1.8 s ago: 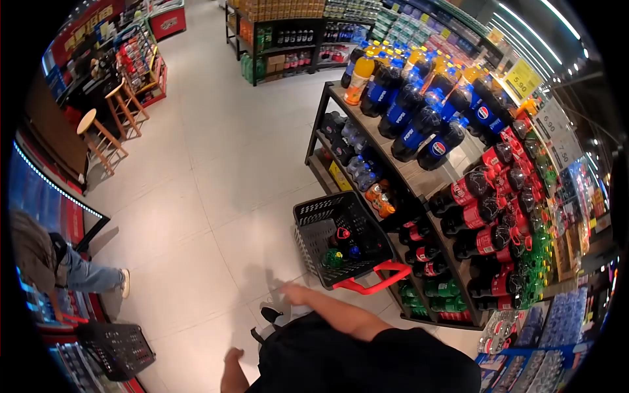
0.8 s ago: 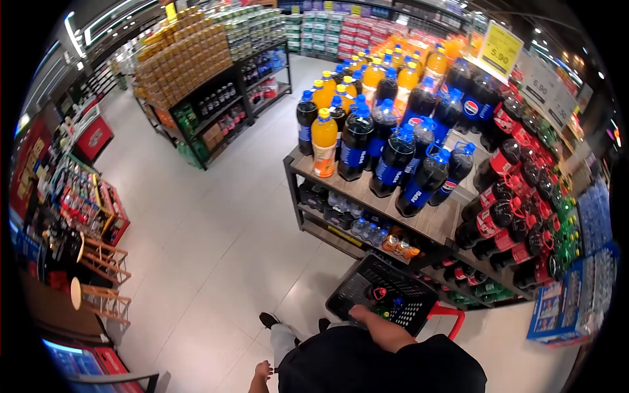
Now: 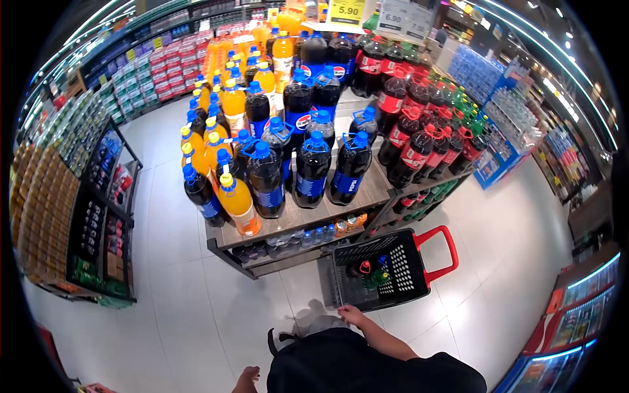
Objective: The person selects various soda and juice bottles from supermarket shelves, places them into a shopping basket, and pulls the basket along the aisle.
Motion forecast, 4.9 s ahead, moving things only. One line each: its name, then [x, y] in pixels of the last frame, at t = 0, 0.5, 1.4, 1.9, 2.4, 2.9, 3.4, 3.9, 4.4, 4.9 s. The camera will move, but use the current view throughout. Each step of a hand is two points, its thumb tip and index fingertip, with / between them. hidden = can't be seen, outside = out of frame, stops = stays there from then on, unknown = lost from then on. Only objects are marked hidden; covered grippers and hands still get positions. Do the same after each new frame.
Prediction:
large Pepsi bottle with blue cap: [350, 171] [350, 171] [349, 171] [351, 191] [344, 226] [333, 314] [355, 363] [366, 372] [388, 325] [395, 285]
left hand: [258, 366]/[259, 370] [326, 235]/[327, 226] [369, 162]/[364, 157] [366, 181]/[363, 178] [342, 212]/[336, 211] [306, 302]/[305, 298] [357, 378]/[352, 369] [384, 378]/[379, 372] [413, 312]/[407, 306] [409, 293]/[404, 290]
right hand: [339, 311]/[338, 309] [373, 188]/[369, 186] [360, 175]/[351, 175] [356, 179]/[346, 178] [349, 218]/[343, 216] [332, 304]/[327, 307] [370, 365]/[360, 366] [373, 378]/[364, 375] [397, 334]/[388, 333] [408, 291]/[401, 292]

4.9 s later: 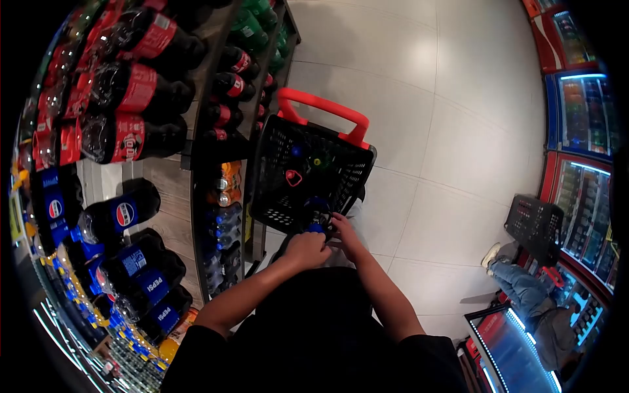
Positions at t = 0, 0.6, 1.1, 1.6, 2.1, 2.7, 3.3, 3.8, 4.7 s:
large Pepsi bottle with blue cap: [316, 216] [335, 187] [345, 169] [345, 174] [342, 163] stops
left hand: [327, 249]/[319, 248] [344, 192]/[338, 193] [356, 164]/[350, 162] [353, 169]/[353, 162] [334, 181]/[334, 176] [305, 281]/[304, 283] [305, 306]/[302, 306] [338, 263]/[337, 268] [316, 103]/[334, 99]
right hand: [333, 221]/[332, 214] [360, 199]/[361, 194] [355, 191]/[358, 176] [334, 195]/[336, 190] [340, 211]/[341, 208] [413, 234]/[416, 235] [370, 274]/[373, 265] [437, 251]/[434, 251] [485, 172]/[481, 175]

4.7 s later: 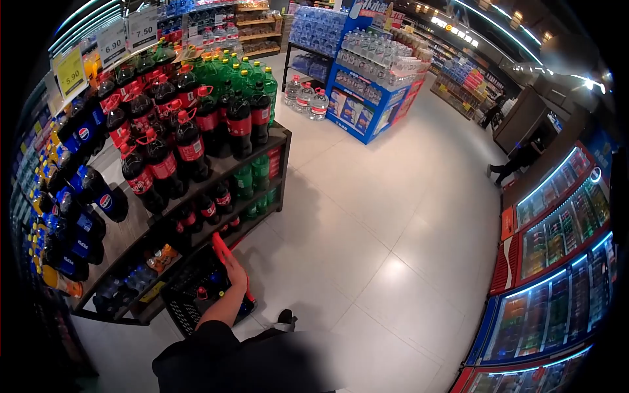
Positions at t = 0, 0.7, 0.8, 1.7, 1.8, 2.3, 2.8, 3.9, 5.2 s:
black shopping basket with red handle: [204, 293] [204, 295] [206, 295] [203, 293] [203, 293] [200, 296] [188, 303] [133, 342] [92, 354]
left hand: [225, 256]/[237, 261] [225, 257]/[234, 257] [226, 258]/[236, 257] [225, 255]/[233, 260] [225, 254]/[232, 260] [218, 257]/[226, 263] [205, 270]/[210, 275] [126, 336]/[130, 342] [78, 362]/[81, 367]
right hand: [333, 366]/[330, 367] [352, 283]/[350, 287] [359, 266]/[357, 271] [243, 215]/[234, 209] [226, 226]/[213, 221] [222, 246]/[223, 251] [200, 253]/[203, 257] [129, 324]/[126, 321] [82, 355]/[81, 351]

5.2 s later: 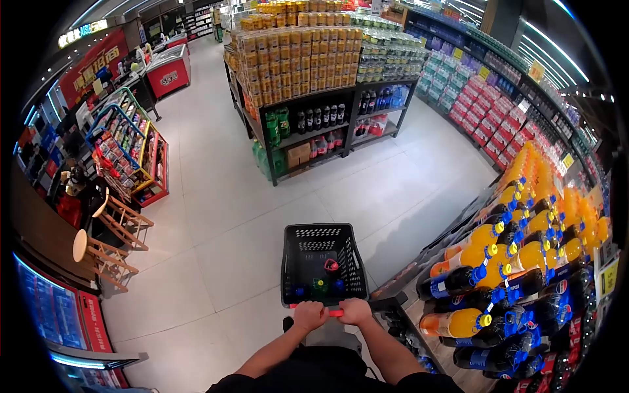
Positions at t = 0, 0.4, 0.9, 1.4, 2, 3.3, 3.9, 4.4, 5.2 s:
black shopping basket with red handle: [322, 265] [331, 243] [351, 232] [355, 227] [352, 231] stops
orange soda and Pepsi twin pack: [456, 319] [456, 319] [456, 319] [456, 319] [456, 319] [456, 319] [468, 316] [458, 330] [381, 391]
left hand: [326, 308]/[319, 312] [313, 265]/[305, 265] [325, 238]/[322, 236] [322, 216]/[321, 219] [274, 225]/[271, 224] [479, 312]/[481, 313] [487, 316]/[490, 315] [492, 327]/[484, 337] outside
right hand: [340, 316]/[344, 312] [321, 278]/[326, 276] [331, 254]/[335, 253] [339, 238]/[352, 232] [246, 303]/[241, 305] [305, 365]/[303, 364] [364, 377]/[358, 378] outside [385, 355]/[379, 355]

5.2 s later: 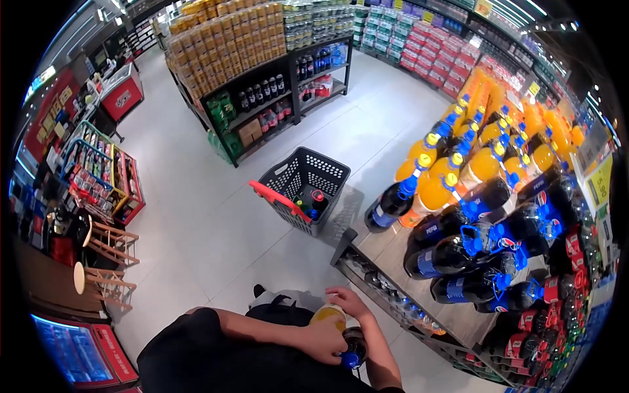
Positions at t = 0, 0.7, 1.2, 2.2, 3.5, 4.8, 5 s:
orange soda and Pepsi twin pack: [339, 334] [225, 268] [194, 223] [217, 135] [297, 125] [301, 197] [304, 196]
left hand: [342, 359]/[332, 351] [177, 270]/[177, 273] [161, 206]/[161, 212] [199, 105]/[198, 106] [283, 111]/[287, 110] [298, 186]/[297, 190] [302, 182]/[301, 190]
right hand: [337, 294]/[333, 296] [208, 249]/[212, 254] [180, 219]/[185, 223] [222, 130]/[226, 128] [280, 118]/[288, 118] [295, 187]/[295, 191] [299, 185]/[298, 191]

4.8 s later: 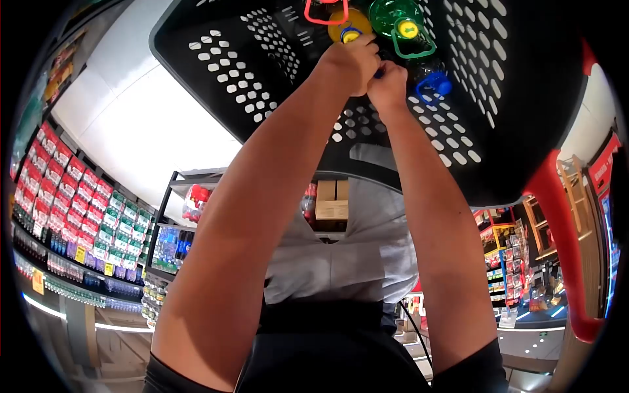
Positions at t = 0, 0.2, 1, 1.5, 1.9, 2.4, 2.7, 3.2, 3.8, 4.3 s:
black shopping basket with red handle: [378, 88] [378, 88] [378, 88] [378, 88] [378, 88] [452, 130] [481, 120] [510, 247] [574, 233] [533, 305]
orange soda and Pepsi twin pack: [362, 44] [358, 40] [356, 57] stops
left hand: [363, 77]/[371, 68] [350, 80]/[373, 61] [202, 252]/[200, 250] [230, 246]/[234, 236] [429, 284]/[425, 274] unknown
right hand: [364, 77]/[372, 69] [352, 77]/[367, 63] [331, 321]/[338, 314] [402, 288]/[409, 275] [458, 287]/[459, 281] [428, 270]/[426, 264] [517, 257]/[514, 249] [603, 195]/[599, 188] unknown

